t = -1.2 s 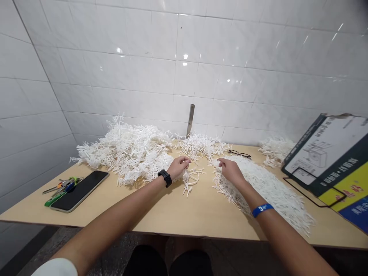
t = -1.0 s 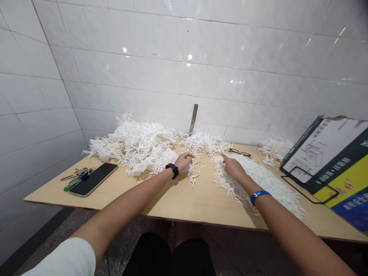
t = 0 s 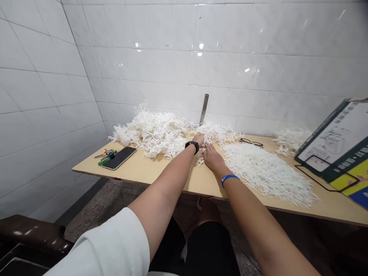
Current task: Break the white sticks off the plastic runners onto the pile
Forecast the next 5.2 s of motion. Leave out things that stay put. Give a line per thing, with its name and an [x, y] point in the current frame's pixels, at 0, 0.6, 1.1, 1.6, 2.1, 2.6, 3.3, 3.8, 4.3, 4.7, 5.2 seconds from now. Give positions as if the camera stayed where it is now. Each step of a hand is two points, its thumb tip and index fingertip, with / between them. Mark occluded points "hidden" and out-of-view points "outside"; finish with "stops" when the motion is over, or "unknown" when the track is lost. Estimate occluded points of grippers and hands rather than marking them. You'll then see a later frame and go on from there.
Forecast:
white branched plastic runner: [202, 156] [205, 151] [204, 155] [205, 156] [206, 157] [204, 158] [200, 164] [199, 163] [199, 165] [199, 170] [195, 168]
left hand: [205, 134]/[206, 136] [205, 152]/[205, 148] [202, 155]/[204, 153] [204, 155]/[207, 154] [206, 155]/[207, 156] [209, 153]/[204, 159] [206, 147]/[202, 156] [204, 147]/[203, 154] [205, 156]/[206, 158] [207, 160]/[206, 164] [207, 159]/[203, 163]
right hand: [204, 153]/[204, 143] [200, 159]/[201, 154] [205, 154]/[207, 152] [209, 152]/[208, 153] [210, 153]/[210, 156] [207, 151]/[212, 159] [208, 149]/[211, 158] [225, 142]/[228, 151] [205, 156]/[206, 164] [207, 157]/[209, 166] [205, 158]/[208, 168]

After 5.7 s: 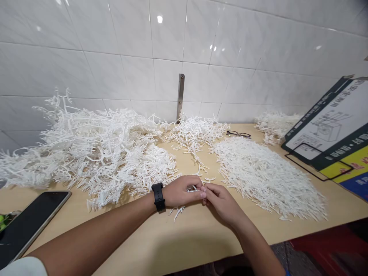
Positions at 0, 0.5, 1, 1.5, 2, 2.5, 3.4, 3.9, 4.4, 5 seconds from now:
white branched plastic runner: [184, 202] [184, 202] [187, 197] [184, 199] [184, 201] [183, 202] [191, 194] stops
left hand: [207, 196]/[200, 196] [206, 194]/[199, 199] [198, 184]/[190, 188] [200, 182]/[198, 187] [203, 192]/[202, 191] [204, 191]/[200, 193] [204, 187]/[202, 189] [203, 187]/[201, 186] [204, 188]/[201, 190] [203, 185]/[201, 187]
right hand: [201, 187]/[206, 202] [200, 191]/[207, 205] [226, 176]/[228, 189] [197, 188]/[199, 198] [199, 191]/[202, 205] [198, 191]/[205, 208] [211, 184]/[211, 198] [201, 190]/[201, 189] [206, 188]/[206, 196] [202, 190]/[202, 182]

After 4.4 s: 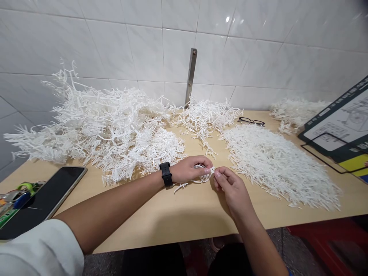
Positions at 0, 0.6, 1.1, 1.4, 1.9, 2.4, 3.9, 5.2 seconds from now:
left hand: [214, 171]/[211, 174] [214, 169]/[211, 170] [213, 170]/[210, 172] [213, 171]/[209, 174] [214, 172]/[208, 175] [214, 178]/[208, 179] [211, 163]/[210, 164] [212, 159]/[208, 164]
right hand: [216, 172]/[215, 179] [212, 173]/[211, 166] [210, 174]/[210, 179] [206, 175]/[210, 186] [204, 180]/[215, 195] [199, 191]/[213, 208] [201, 173]/[210, 185] [199, 171]/[201, 184]

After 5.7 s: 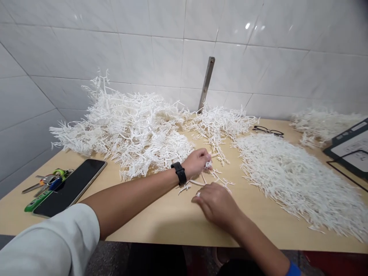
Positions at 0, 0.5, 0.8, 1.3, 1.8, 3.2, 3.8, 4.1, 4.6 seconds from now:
white branched plastic runner: [204, 177] [205, 175] [205, 176] [208, 177] [209, 170] [221, 184] [225, 195] [221, 198] [216, 203]
left hand: [214, 158]/[210, 163] [219, 159]/[215, 164] [221, 164]/[216, 168] [216, 161]/[211, 167] [217, 156]/[220, 156] [221, 174]/[221, 170] [224, 186]/[224, 187] [230, 189]/[219, 192] [229, 194]/[212, 193]
right hand: [196, 195]/[202, 205] [274, 173]/[267, 154] [217, 170]/[219, 184] [202, 194]/[207, 215] [273, 172]/[270, 147] [230, 177]/[228, 189] [229, 178]/[231, 192] [229, 182]/[228, 187] [228, 187]/[234, 197]

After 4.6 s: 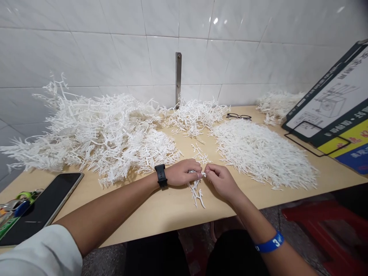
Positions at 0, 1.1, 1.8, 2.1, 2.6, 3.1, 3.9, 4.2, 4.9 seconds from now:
left hand: [206, 176]/[193, 179] [207, 177]/[198, 181] [205, 172]/[197, 177] [206, 173]/[199, 177] [206, 176]/[201, 179] [205, 172]/[200, 177] [204, 168]/[199, 174] [205, 169]/[200, 171] [206, 168]/[196, 176]
right hand: [206, 171]/[212, 178] [203, 171]/[208, 181] [220, 163]/[219, 170] [233, 155]/[228, 151] [204, 175]/[208, 185] [203, 178]/[212, 188] [264, 152]/[257, 139] [205, 174]/[201, 174] [200, 174]/[205, 187]

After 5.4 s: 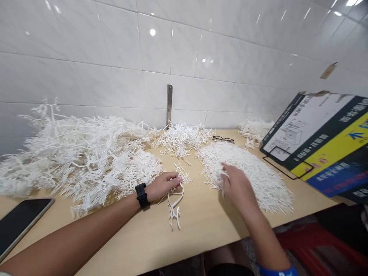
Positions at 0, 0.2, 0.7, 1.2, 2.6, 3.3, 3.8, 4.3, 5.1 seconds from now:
white branched plastic runner: [175, 203] [177, 204] [183, 189] [189, 195] [174, 203] [172, 211] [174, 202] [174, 204] [166, 209]
left hand: [184, 180]/[177, 189] [182, 177]/[183, 188] [182, 187]/[188, 180] [185, 191]/[189, 181] [185, 188]/[182, 191] [184, 195]/[181, 200] [184, 182]/[182, 184] [186, 191]/[187, 189] [181, 191]/[181, 196]
right hand: [221, 177]/[217, 173] [210, 181]/[204, 177] [181, 197]/[184, 196] [194, 190]/[192, 197] [219, 170]/[219, 170] [181, 197]/[190, 212] [205, 173]/[203, 176] [186, 186]/[191, 198] [208, 174]/[211, 185]

